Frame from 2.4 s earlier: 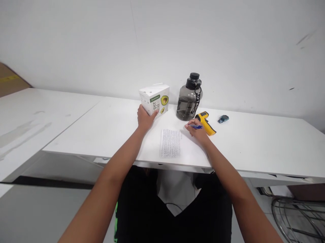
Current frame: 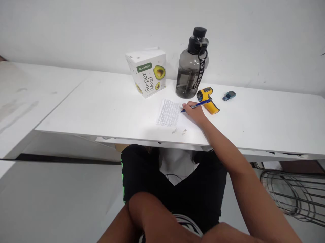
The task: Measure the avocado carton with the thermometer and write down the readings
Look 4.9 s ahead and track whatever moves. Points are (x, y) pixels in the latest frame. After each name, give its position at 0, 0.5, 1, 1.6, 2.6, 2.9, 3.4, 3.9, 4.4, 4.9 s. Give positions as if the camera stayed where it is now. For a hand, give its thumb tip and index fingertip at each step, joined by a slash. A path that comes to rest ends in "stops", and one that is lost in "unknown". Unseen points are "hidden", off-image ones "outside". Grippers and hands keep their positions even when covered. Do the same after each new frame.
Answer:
white avocado carton: (147, 72) (147, 72) (147, 72) (147, 72) (147, 72) (147, 72) (147, 72) (148, 73) (146, 72) (162, 68)
yellow infrared thermometer: (208, 99) (208, 99) (208, 99) (208, 99) (208, 99) (208, 99) (208, 99) (207, 97) (212, 88) (193, 95)
blue pen: (197, 105) (197, 106) (195, 106) (196, 103) (194, 103) (201, 100) (180, 105) stops
right hand: (182, 103)/(186, 111) (183, 103)/(185, 110) (183, 105)/(185, 111) (182, 105)/(182, 112) (182, 106)/(183, 112) (188, 96)/(186, 105) (189, 105)/(187, 97) (203, 102)/(212, 98) (206, 93)/(214, 93) (190, 108)/(194, 93)

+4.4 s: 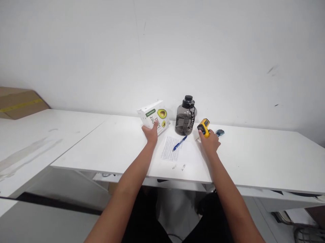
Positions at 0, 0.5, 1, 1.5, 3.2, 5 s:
white avocado carton: (154, 117) (166, 117) (171, 118) (172, 118) (176, 116) (162, 117)
yellow infrared thermometer: (204, 128) (188, 135) (189, 135) (188, 136) (184, 134) (206, 128)
left hand: (156, 120)/(148, 123) (165, 127)/(158, 118) (168, 130)/(162, 122) (168, 130)/(162, 121) (170, 131)/(163, 119) (163, 124)/(153, 122)
right hand: (200, 131)/(208, 130) (188, 145)/(191, 132) (191, 144)/(192, 131) (191, 144)/(191, 131) (191, 142)/(190, 132) (195, 132)/(204, 123)

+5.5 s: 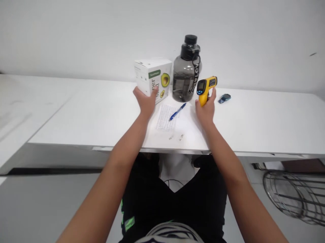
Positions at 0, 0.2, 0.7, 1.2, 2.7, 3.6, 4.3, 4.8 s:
yellow infrared thermometer: (206, 88) (201, 96) (200, 101) stops
blue pen: (178, 112) (178, 112) (178, 112) (181, 106) (189, 112) stops
right hand: (194, 98)/(207, 84) (198, 103)/(204, 96) (188, 106)/(187, 105) (182, 107)/(180, 104) (177, 112)/(183, 118) (179, 110)/(185, 116) stops

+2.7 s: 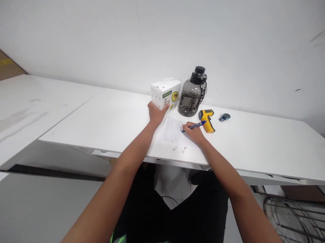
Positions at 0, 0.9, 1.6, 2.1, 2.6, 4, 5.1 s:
white avocado carton: (166, 95) (166, 95) (166, 95) (166, 95) (166, 95) (165, 93) (173, 98)
yellow infrared thermometer: (207, 119) (207, 119) (207, 119) (207, 119) (207, 119) hidden (191, 111)
blue pen: (194, 126) (195, 126) (195, 126) (195, 125) (184, 130) (181, 130) (181, 130)
right hand: (183, 125)/(187, 131) (185, 124)/(189, 129) (185, 123)/(190, 129) (184, 124)/(189, 130) (188, 125)/(185, 118) unknown

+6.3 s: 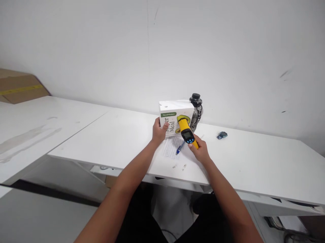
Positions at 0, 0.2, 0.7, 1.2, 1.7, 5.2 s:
white avocado carton: (176, 117) (176, 117) (176, 118) (177, 119) (177, 118) (168, 116)
yellow infrared thermometer: (187, 132) (188, 132) (188, 132) (188, 132) (187, 132) (203, 135)

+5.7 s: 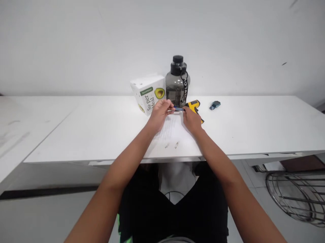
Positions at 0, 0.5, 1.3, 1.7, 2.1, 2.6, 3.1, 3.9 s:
blue pen: (177, 109) (197, 121) (186, 119) (183, 120) (184, 119) (184, 119) (185, 119) (181, 123)
left hand: (171, 100)/(170, 108) (172, 110)/(171, 112) (171, 107)/(168, 112) (161, 99)/(163, 114) stops
right hand: (184, 112)/(182, 109) (186, 106)/(188, 110) (173, 119)/(180, 125) (172, 122)/(178, 127) (172, 121)/(179, 126) (172, 120)/(181, 125) (173, 120)/(181, 125) (180, 117)/(177, 113)

